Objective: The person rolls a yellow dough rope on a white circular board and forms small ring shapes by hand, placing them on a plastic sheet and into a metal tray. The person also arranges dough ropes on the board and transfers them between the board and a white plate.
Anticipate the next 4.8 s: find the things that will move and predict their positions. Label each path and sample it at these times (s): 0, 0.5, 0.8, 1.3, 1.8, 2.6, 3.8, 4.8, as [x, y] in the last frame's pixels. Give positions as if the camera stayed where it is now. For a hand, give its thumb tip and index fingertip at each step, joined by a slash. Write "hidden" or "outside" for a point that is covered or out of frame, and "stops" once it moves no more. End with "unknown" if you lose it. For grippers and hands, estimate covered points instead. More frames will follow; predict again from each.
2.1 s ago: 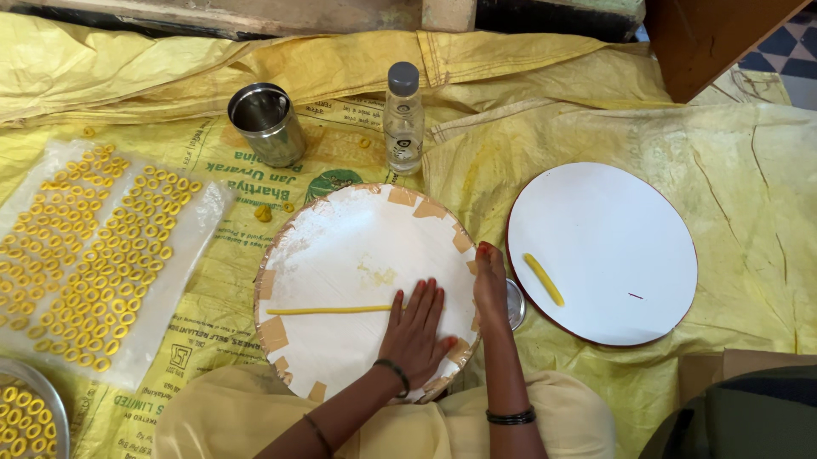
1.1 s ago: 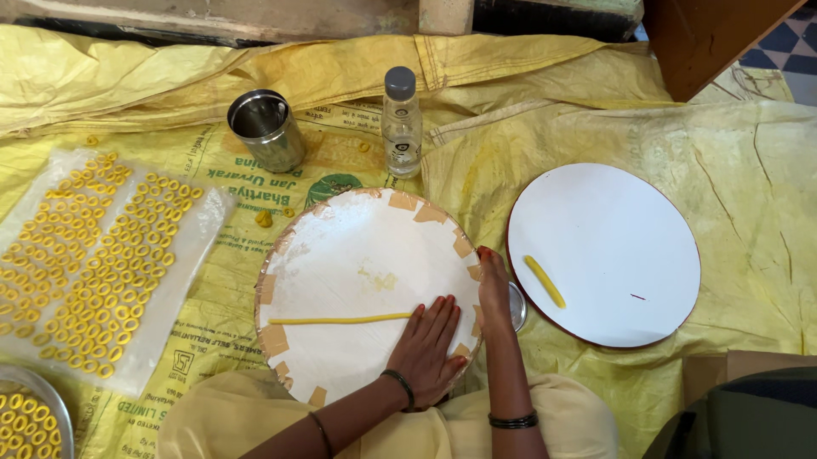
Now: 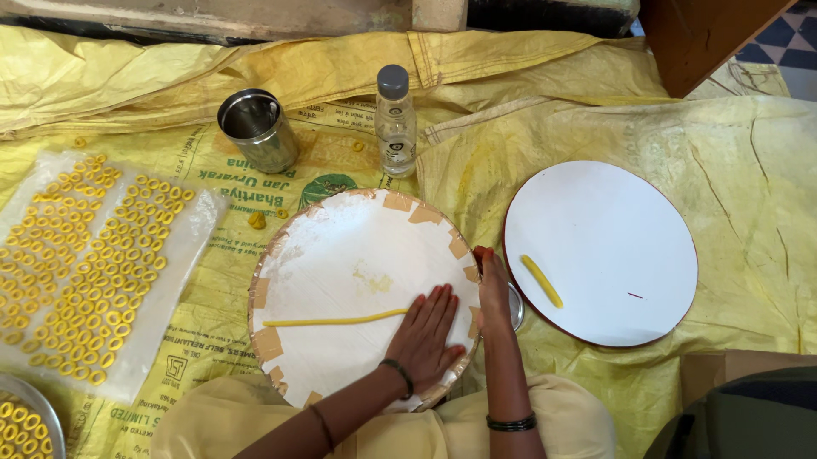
long thin yellow dough rope: [355, 320] [365, 266] [364, 283] [364, 276] [367, 265] [360, 263] [368, 247] [375, 264]
left hand: [465, 344]/[452, 292] [471, 233]/[444, 193] [431, 291]/[405, 245] [424, 283]/[407, 236] [430, 258]/[409, 216] [386, 237]/[360, 200] [397, 211]/[370, 174] [386, 225]/[355, 188]

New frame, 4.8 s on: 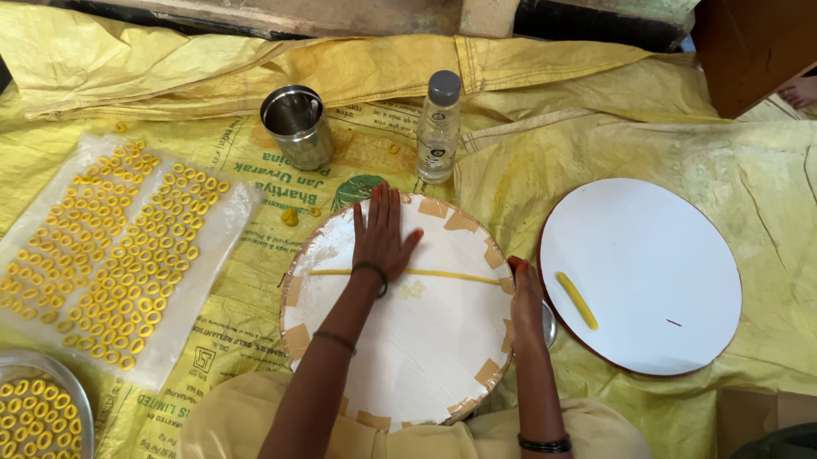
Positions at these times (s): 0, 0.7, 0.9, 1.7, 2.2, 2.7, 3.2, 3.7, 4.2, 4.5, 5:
long thin yellow dough rope: [406, 272] [402, 321] [406, 281] [399, 316] [408, 266] [401, 307] [403, 258] [403, 302] [398, 261] [395, 290] [397, 296]
left hand: [420, 232]/[391, 193] [422, 337]/[408, 285] [428, 255]/[405, 211] [389, 322]/[375, 273] [385, 214]/[357, 178] [359, 308]/[345, 262] [366, 213]/[338, 175] [374, 299]/[342, 254] [413, 214]/[382, 177] [418, 275]/[395, 230] [452, 284]/[421, 242]

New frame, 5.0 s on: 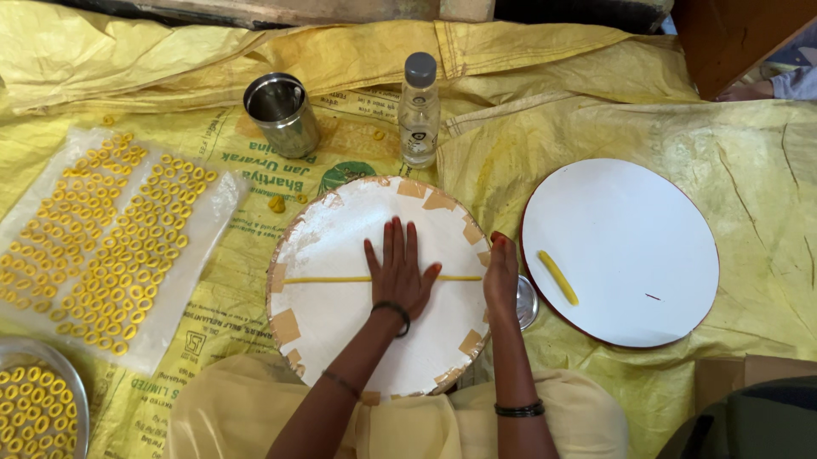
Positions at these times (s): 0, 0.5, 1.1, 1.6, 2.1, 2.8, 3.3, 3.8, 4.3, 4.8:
long thin yellow dough rope: [384, 278] [385, 257] [381, 276] [381, 265] [377, 287] [379, 285] [379, 263] [379, 290] [381, 259] [378, 288]
left hand: [438, 265]/[407, 224] [443, 230]/[421, 187] [472, 264]/[445, 219] [476, 252]/[460, 207] [473, 296]/[458, 246] [471, 292]/[461, 244] [493, 234]/[470, 194] [493, 297]/[495, 255] [496, 227]/[478, 186] [492, 293]/[491, 249]
right hand: [501, 240]/[495, 234] [502, 240]/[497, 236] [510, 242]/[494, 240] [512, 244]/[493, 242] [513, 245]/[491, 242] [511, 246]/[488, 243] [513, 246]/[489, 242] [522, 246]/[494, 244] stops

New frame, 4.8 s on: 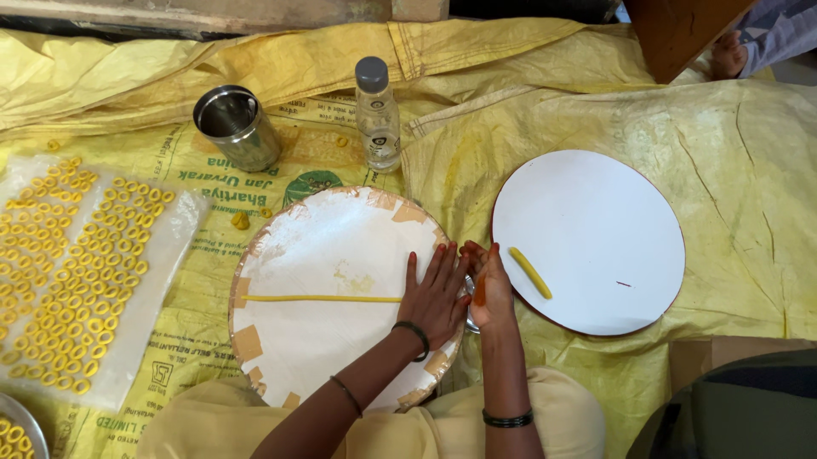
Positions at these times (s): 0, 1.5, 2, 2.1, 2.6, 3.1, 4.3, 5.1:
long thin yellow dough rope: [351, 298] [355, 245] [355, 285] [353, 287] [354, 250] [352, 294] [357, 268] [356, 287]
left hand: [467, 294]/[463, 250] [434, 212]/[409, 172] [433, 299]/[413, 251] [421, 299]/[400, 251] [398, 207]/[371, 168] [403, 303]/[390, 253] [365, 239]/[336, 199] [369, 278]/[342, 234]

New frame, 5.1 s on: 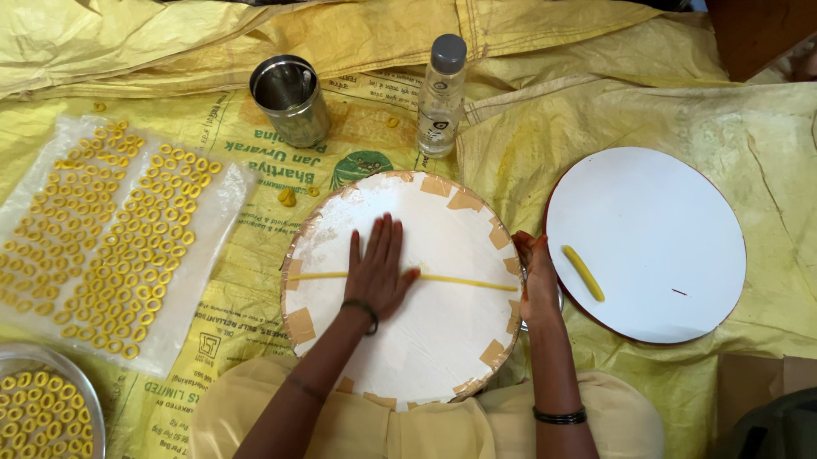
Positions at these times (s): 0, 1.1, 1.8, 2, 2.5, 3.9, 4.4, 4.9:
long thin yellow dough rope: [405, 275] [397, 281] [399, 275] [396, 283] [401, 248] [410, 262] [432, 264] [428, 259]
left hand: [418, 267]/[394, 220] [472, 298]/[449, 247] [473, 290]/[461, 240] [491, 301]/[477, 250] [509, 230]/[492, 183] [365, 265]/[366, 257] [389, 264]/[390, 255] [456, 231]/[427, 189]
right hand: [545, 239]/[515, 235] [536, 238]/[505, 235] [535, 239]/[505, 236] [538, 240]/[506, 236] [543, 240]/[509, 234] [475, 271]/[472, 263] [500, 267]/[498, 258] [502, 255]/[505, 249]

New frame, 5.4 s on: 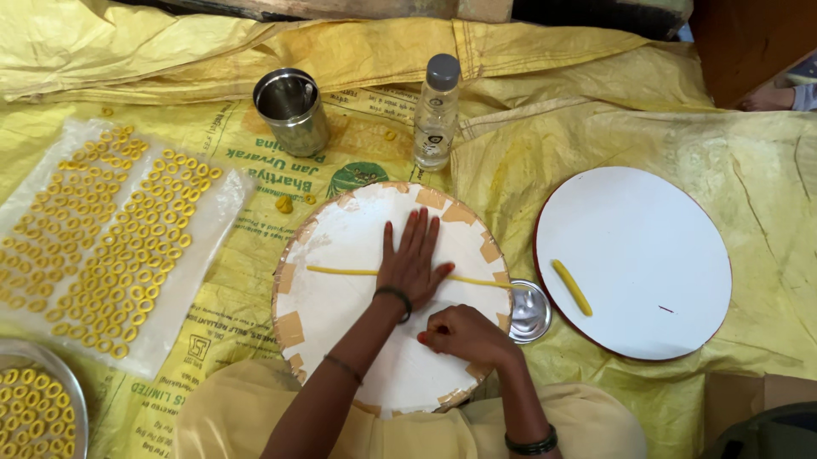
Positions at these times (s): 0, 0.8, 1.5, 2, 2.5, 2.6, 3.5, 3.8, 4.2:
long thin yellow dough rope: [420, 274] [416, 251] [421, 274] [417, 270] [420, 269] [419, 260] [420, 265] [419, 247] [419, 284]
left hand: [451, 265]/[432, 217] [451, 215]/[427, 173] [421, 247]/[393, 204] [425, 252]/[404, 207] [428, 245]/[403, 199] [428, 224]/[401, 181] [405, 238]/[382, 194] [405, 207]/[381, 167] [393, 278]/[371, 230]
right hand: [422, 339]/[440, 346] [436, 344]/[445, 355] [434, 334]/[448, 350] [435, 333]/[446, 348] [435, 332]/[448, 348] [435, 331]/[449, 347] stops

